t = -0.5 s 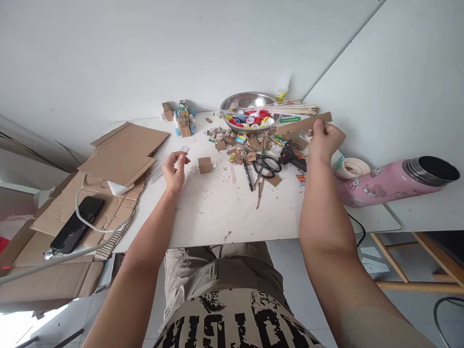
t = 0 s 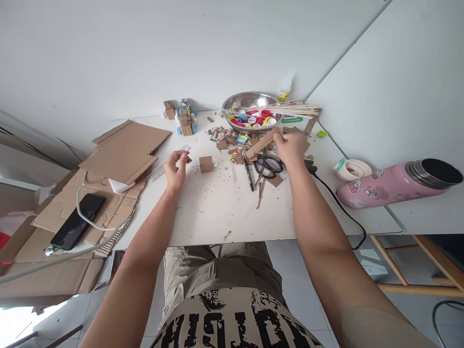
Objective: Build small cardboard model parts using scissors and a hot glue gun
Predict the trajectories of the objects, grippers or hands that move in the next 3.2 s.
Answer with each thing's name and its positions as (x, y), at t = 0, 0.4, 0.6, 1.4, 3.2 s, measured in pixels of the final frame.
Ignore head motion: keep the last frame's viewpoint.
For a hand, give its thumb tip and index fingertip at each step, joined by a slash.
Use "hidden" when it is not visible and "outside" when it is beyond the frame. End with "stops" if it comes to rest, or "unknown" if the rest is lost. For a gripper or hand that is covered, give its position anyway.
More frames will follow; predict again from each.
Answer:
narrow cardboard strip: (282, 133) (260, 141) stops
large notched cardboard sheet: (127, 151) (127, 151) (127, 151) (113, 138) (129, 157)
left hand: (184, 148)/(186, 157) (184, 148)/(187, 156) (185, 153)/(184, 152) (109, 156)/(120, 147) (132, 238)/(123, 235)

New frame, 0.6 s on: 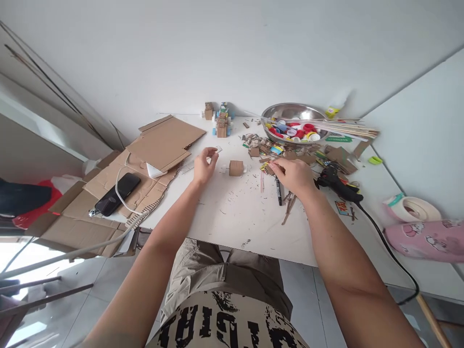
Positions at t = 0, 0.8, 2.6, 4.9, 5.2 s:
large notched cardboard sheet: (165, 142) (157, 129) (163, 147) hidden (195, 126)
left hand: (216, 153)/(214, 152) (151, 144)/(160, 137) (152, 220)/(144, 216) unknown
right hand: (265, 164)/(266, 171) (267, 162)/(270, 173) (268, 160)/(270, 172) (265, 156)/(255, 158) (265, 149)/(245, 142)

